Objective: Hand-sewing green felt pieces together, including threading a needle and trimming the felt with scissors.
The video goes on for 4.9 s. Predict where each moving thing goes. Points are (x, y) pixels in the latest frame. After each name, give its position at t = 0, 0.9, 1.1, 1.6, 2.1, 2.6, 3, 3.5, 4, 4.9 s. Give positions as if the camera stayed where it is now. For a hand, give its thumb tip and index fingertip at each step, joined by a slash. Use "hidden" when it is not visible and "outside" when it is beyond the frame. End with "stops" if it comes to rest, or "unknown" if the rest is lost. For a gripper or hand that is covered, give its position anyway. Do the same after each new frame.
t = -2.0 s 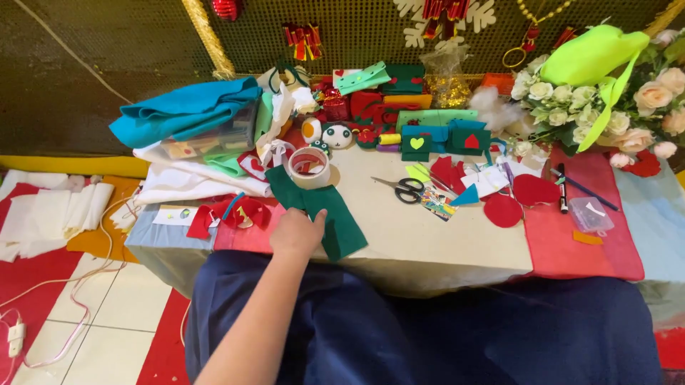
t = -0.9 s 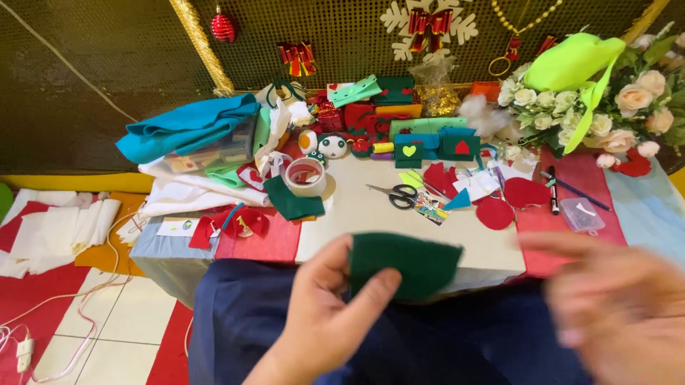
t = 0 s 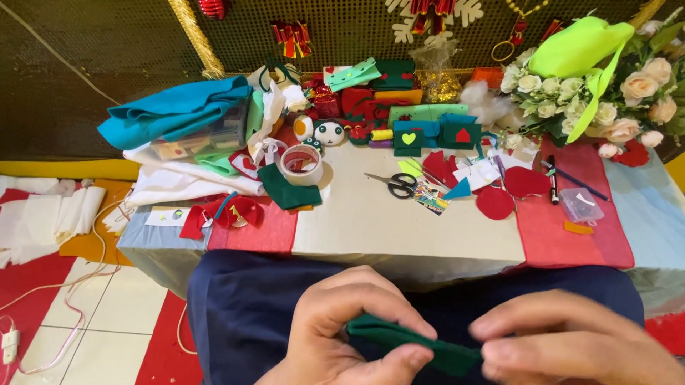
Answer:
folded dark green felt piece: (412, 343) (385, 362) (384, 362) (381, 365) (378, 365) (419, 361) (410, 360) (350, 381) (358, 373) (402, 351)
left hand: (425, 353)/(420, 334) (422, 382)/(420, 373) (426, 381)/(415, 372) (425, 384)/(411, 373) (413, 380)/(409, 375) (408, 374)/(420, 373) (404, 370)/(417, 369) (391, 374)/(409, 379) (393, 375)/(404, 384) (397, 364)/(415, 367)
right hand: outside/(493, 357) outside/(466, 365) outside/(462, 366) (463, 384)/(447, 358) outside/(444, 366) outside/(480, 357) outside/(476, 366) outside/(464, 355) outside/(453, 369) (464, 368)/(484, 361)

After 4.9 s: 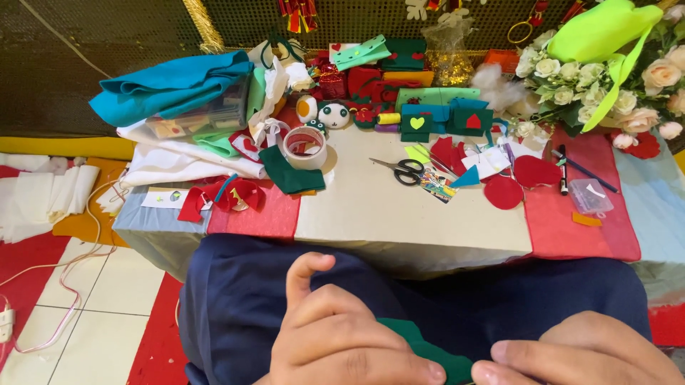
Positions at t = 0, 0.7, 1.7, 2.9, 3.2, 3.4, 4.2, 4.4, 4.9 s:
folded dark green felt piece: (426, 351) (426, 344) (429, 353) (403, 363) (398, 363) (397, 364) (402, 364) (400, 365) (416, 356)
sewing needle with dark thread: hidden (460, 377) (468, 383) (441, 355) (440, 358) (439, 360) (449, 359) (446, 361) (464, 354)
left hand: (421, 365)/(439, 368) (427, 360)/(444, 365) (438, 357)/(433, 353) (434, 349)/(424, 347) (434, 350)/(421, 347) (435, 352)/(421, 350) (437, 354)/(422, 353) (436, 353)/(423, 351) (439, 350)/(428, 347)
right hand: (479, 363)/(502, 358) (481, 368)/(503, 358) outside/(491, 362) (474, 369)/(458, 340) (464, 365)/(456, 340) (461, 373)/(454, 343) (464, 358)/(470, 340) (460, 365)/(460, 345) (481, 355)/(498, 344)

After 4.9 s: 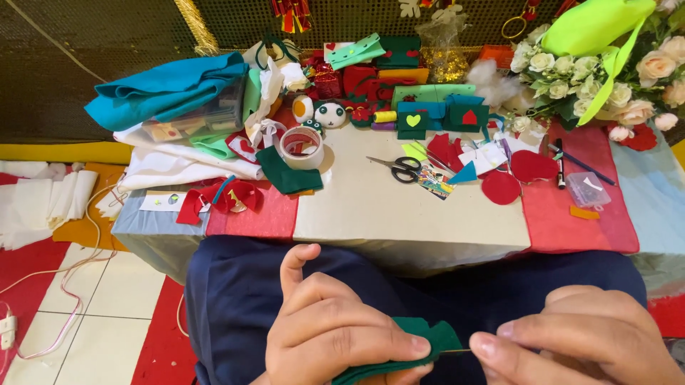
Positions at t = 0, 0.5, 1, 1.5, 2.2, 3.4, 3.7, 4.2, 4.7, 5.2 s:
folded dark green felt piece: (407, 353) (406, 353) (405, 353) (395, 358) (384, 325) (392, 323) (391, 331) (401, 334) (389, 360) (383, 370)
sewing needle with dark thread: (457, 350) (454, 355) (456, 353) (448, 352) (432, 348) (450, 321) (461, 330) (450, 334) (461, 367) hidden
left hand: (429, 346)/(419, 344) (427, 345)/(417, 343) (428, 343)/(417, 344) (428, 352)/(417, 348) (398, 328)/(392, 305) (435, 341)/(418, 316) (431, 338)/(417, 319) (434, 352)/(434, 335) (421, 379)/(405, 362) (420, 384)/outside
right hand: (475, 350)/(490, 339) (476, 353)/(507, 328) (479, 351)/(499, 339) (462, 359)/(462, 339) (453, 357)/(456, 341) (464, 331)/(474, 311) (480, 339)/(482, 320) (472, 334)/(474, 318) (474, 361)/(469, 344) outside

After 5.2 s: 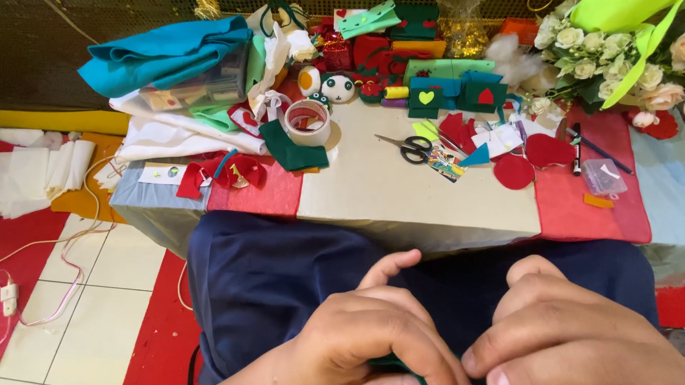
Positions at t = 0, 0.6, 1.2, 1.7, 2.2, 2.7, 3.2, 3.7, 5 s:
folded dark green felt piece: (398, 366) (416, 365) (444, 352) (427, 344) (421, 340) (421, 343) (420, 348) (404, 358) (381, 362)
left hand: (438, 383)/outside (419, 361)/(418, 377) (428, 342)/(417, 341) (404, 354)/(407, 333) (385, 330)/(388, 325) (132, 180)/(35, 178) (419, 376)/(413, 349) (425, 378)/(419, 367) outside
right hand: outside outside outside/(472, 377) outside/(468, 355) outside/(457, 356) outside/(465, 353) outside/(484, 357) outside/(470, 362) outside/(479, 378)

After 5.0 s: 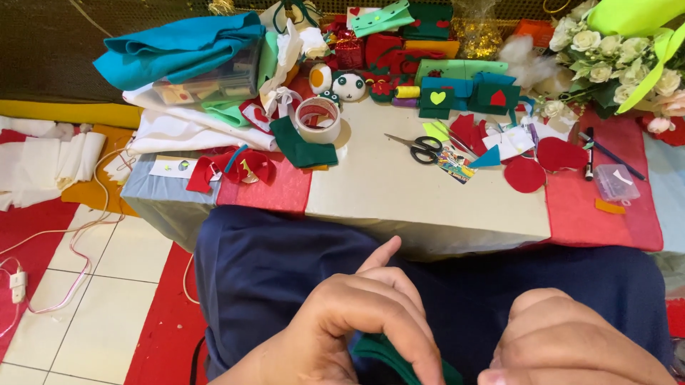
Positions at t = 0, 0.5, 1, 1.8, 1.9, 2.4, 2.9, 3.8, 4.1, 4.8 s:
folded dark green felt piece: (396, 358) (427, 350) (431, 355) (431, 355) (431, 355) (429, 352) (419, 353) (387, 361) stops
sewing needle with dark thread: hidden hidden hidden (464, 382) (467, 384) (469, 379) (461, 375) (446, 365) hidden hidden
left hand: outside/(412, 384) (379, 351)/(429, 369) (415, 357)/(433, 366) (413, 348)/(435, 360) (411, 345)/(434, 358) (412, 346)/(435, 356) (396, 345)/(428, 356) (417, 351)/(420, 354) (402, 352)/(416, 363) (405, 354)/(415, 363)

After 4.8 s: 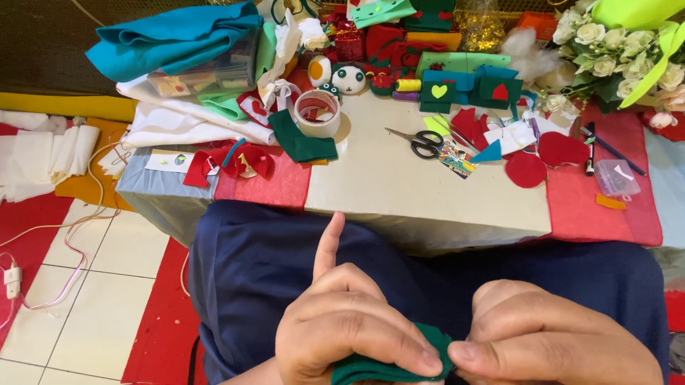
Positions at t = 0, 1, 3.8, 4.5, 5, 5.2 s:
folded dark green felt piece: (393, 364) (397, 355) (409, 342) (407, 328) (402, 285) (407, 291)
sewing needle with dark thread: hidden (431, 375) hidden hidden (515, 146) (572, 99)
left hand: (412, 356)/(422, 365) (414, 348)/(425, 358) (424, 354)/(419, 344) (422, 339)/(418, 330) (412, 260)/(411, 255) (419, 269)/(418, 264)
right hand: outside/(458, 364) (467, 378)/(470, 349) (575, 269)/(624, 186) (484, 296)/(479, 291) (533, 144)/(517, 143) (603, 95)/(588, 86)

